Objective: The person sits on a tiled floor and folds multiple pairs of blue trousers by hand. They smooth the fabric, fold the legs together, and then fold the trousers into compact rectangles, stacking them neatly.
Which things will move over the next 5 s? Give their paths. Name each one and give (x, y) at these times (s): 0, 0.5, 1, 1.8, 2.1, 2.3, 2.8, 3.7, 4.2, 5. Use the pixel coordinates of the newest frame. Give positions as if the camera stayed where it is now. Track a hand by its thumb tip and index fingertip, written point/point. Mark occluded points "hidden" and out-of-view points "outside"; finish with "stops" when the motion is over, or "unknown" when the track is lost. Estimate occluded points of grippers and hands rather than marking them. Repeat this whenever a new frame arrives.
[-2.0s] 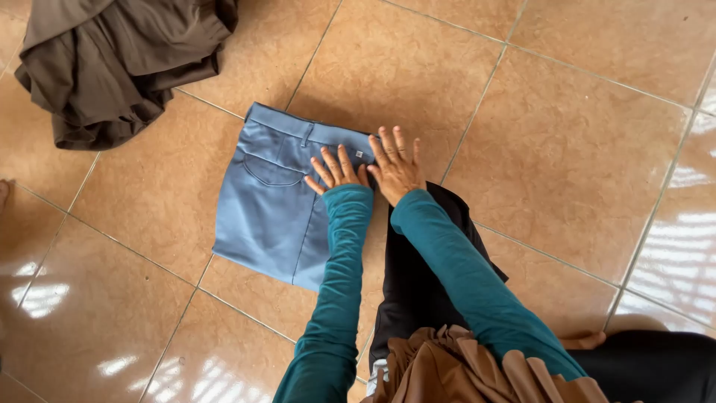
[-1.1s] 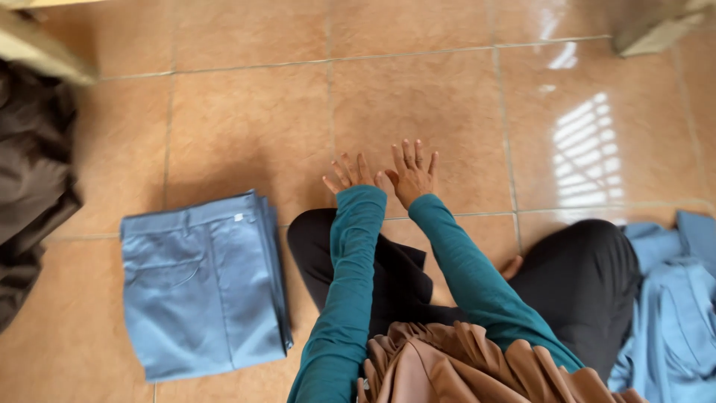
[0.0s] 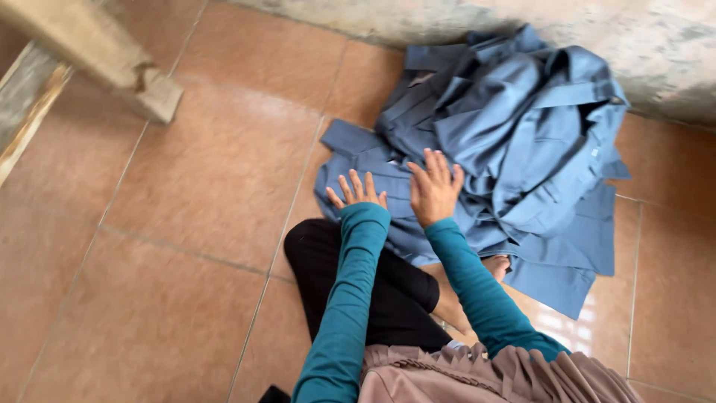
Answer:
blue trousers: (531, 134) (527, 138) (488, 159) (494, 161) (475, 167) (446, 156) (416, 168) (402, 165) (295, 188) (267, 229)
left hand: (385, 195)/(368, 176) (442, 186)/(441, 181) (353, 169)/(346, 157) (422, 256)/(424, 235) (333, 198)/(330, 193) (262, 195)/(253, 198) (248, 221)/(228, 266) (237, 235)/(242, 255) (164, 337)/(187, 347) (242, 295)/(218, 284)
right hand: (413, 176)/(409, 165) (485, 182)/(492, 151) (373, 161)/(368, 143) (445, 196)/(437, 183) (419, 107)/(425, 96) (338, 75)/(343, 60) (261, 208)/(261, 198) (289, 215)/(289, 199) (215, 285)/(195, 261) (261, 270)/(248, 254)

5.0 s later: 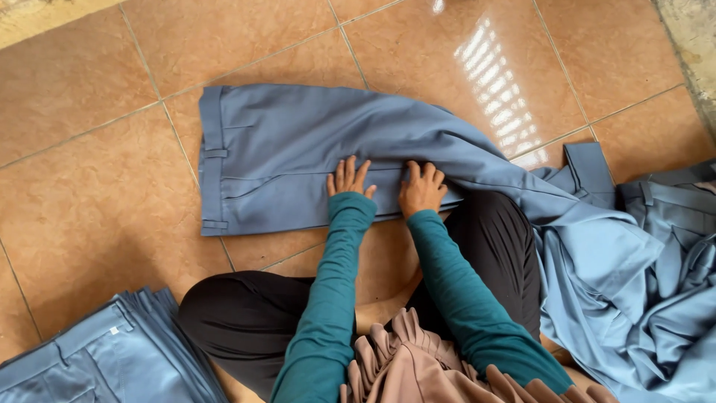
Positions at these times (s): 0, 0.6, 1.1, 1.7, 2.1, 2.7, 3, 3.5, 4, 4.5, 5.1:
blue trousers: (408, 151) (296, 180) (303, 181) (247, 191) (234, 187) (231, 186) (235, 182) (245, 177) (236, 174) (242, 171) (257, 163)
left hand: (373, 189)/(367, 162) (258, 215)/(241, 194) (369, 209)/(361, 188) (316, 227)/(303, 187) (291, 221)/(296, 183) (223, 184)/(230, 157) (262, 237)/(271, 211) (298, 218)/(291, 206) (241, 181)/(242, 174) (284, 213)/(277, 198) (269, 211)/(273, 204)
right hand: (402, 186)/(411, 165) (308, 223)/(299, 213) (389, 188)/(383, 174) (420, 153)/(403, 141) (415, 162)/(411, 152) (456, 109)/(445, 108) (445, 181)/(437, 179) (438, 181)/(443, 156) (458, 142)/(448, 110) (454, 169)/(451, 152) (472, 130)/(490, 109)

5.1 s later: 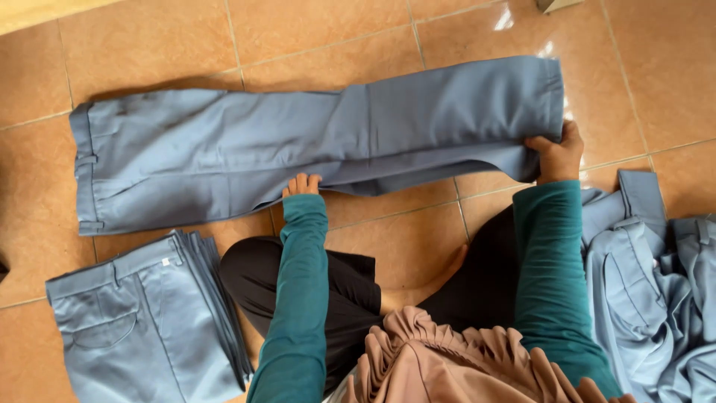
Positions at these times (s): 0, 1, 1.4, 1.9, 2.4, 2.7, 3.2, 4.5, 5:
blue trousers: (313, 140) (332, 154) (335, 150) (337, 150) (331, 150) (345, 157) (355, 155) (381, 158) (364, 159)
left hand: (312, 188)/(317, 182) (334, 109)/(328, 107) (338, 103)/(330, 104) (330, 101)/(325, 108) (382, 153)/(381, 141) (397, 192)/(397, 184) (397, 197)/(398, 198) (429, 151)/(434, 149) (363, 172)/(344, 159)
right hand: (526, 141)/(548, 123) (520, 142)/(539, 118) (508, 115)/(515, 111) (527, 102)/(531, 100) (500, 152)/(524, 153) (527, 140)/(545, 136) (525, 141)/(537, 135) (501, 119)/(505, 94) (425, 149)/(430, 130)

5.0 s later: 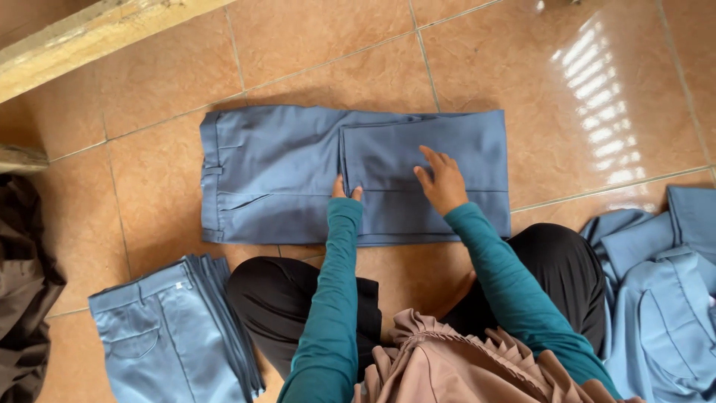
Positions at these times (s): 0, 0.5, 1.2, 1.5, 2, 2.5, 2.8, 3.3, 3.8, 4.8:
blue trousers: (356, 176) (349, 173) (345, 178) (376, 203) (380, 178) (359, 190) (368, 185) (375, 198) (319, 181) (389, 164)
left hand: (360, 186)/(341, 173) (397, 187)/(383, 163) (393, 244)/(361, 206) (433, 243)/(411, 212) (431, 243)/(428, 250) (319, 217)/(297, 218) (313, 207)/(281, 213) (324, 221)/(325, 226) (359, 156)/(336, 123) (312, 194)/(311, 194)
right hand: (415, 167)/(420, 146) (472, 144)/(489, 125) (491, 192)/(507, 169) (451, 244)/(466, 210) (369, 223)/(374, 195) (398, 252)/(394, 229) (407, 249)/(401, 224) (400, 279)/(408, 228) (389, 255)/(393, 230) (450, 215)/(456, 213)

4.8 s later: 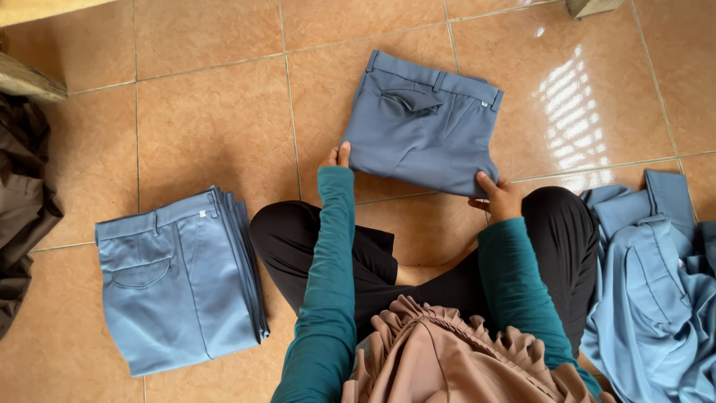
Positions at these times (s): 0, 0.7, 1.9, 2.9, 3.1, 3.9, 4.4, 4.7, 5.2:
blue trousers: (425, 127) (432, 125) (427, 145) (431, 134) (430, 137) (425, 143) (419, 137) (422, 132) (420, 138)
left hand: (350, 147)/(343, 154) (358, 149)/(345, 154) (366, 157)/(355, 143) (403, 80)/(406, 84) (395, 112)/(401, 108) (379, 122)/(371, 114) (360, 102)/(344, 101) (417, 116)/(406, 90) (364, 134)/(342, 121)
right hand: (476, 175)/(479, 177) (497, 161)/(498, 166) (483, 174)/(500, 155) (483, 151)/(492, 139) (481, 150)/(492, 135) (486, 111)/(505, 106) (483, 95)/(492, 95) (451, 98)/(466, 76) (469, 118)/(484, 94)

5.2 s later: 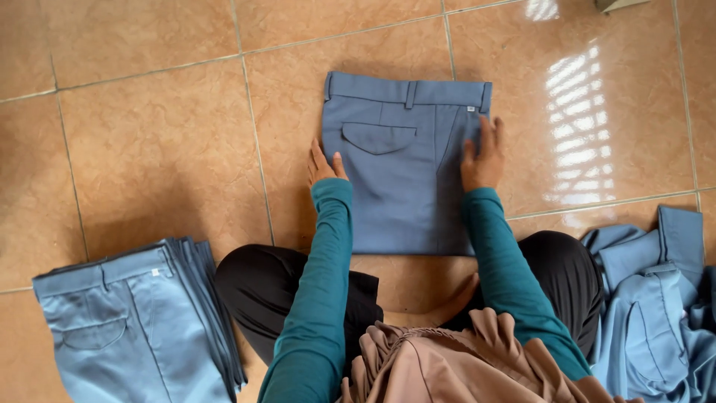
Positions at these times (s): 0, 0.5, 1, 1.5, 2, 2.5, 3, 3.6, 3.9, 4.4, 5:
blue trousers: (405, 166) (411, 162) (396, 167) (128, 296) (147, 326) (142, 341) (123, 358) (123, 358) (123, 358) (123, 358) hidden
left hand: (340, 155)/(313, 140) (367, 165)/(346, 170) (344, 150)/(325, 148) (71, 265)/(65, 254) (113, 339)/(98, 344) (94, 329)/(45, 339) (165, 281)/(128, 279) (239, 233)/(208, 218) (323, 204)/(297, 183) (453, 189)/(441, 159) (708, 364)/outside
right hand: (463, 141)/(482, 116) (461, 159)/(482, 151) (433, 155)/(446, 145) (166, 281)/(175, 253) (180, 348)/(197, 310) (171, 282)/(167, 252) (167, 276)/(168, 239) (246, 222)/(258, 190) (334, 197)/(349, 169) (485, 185)/(506, 168) outside

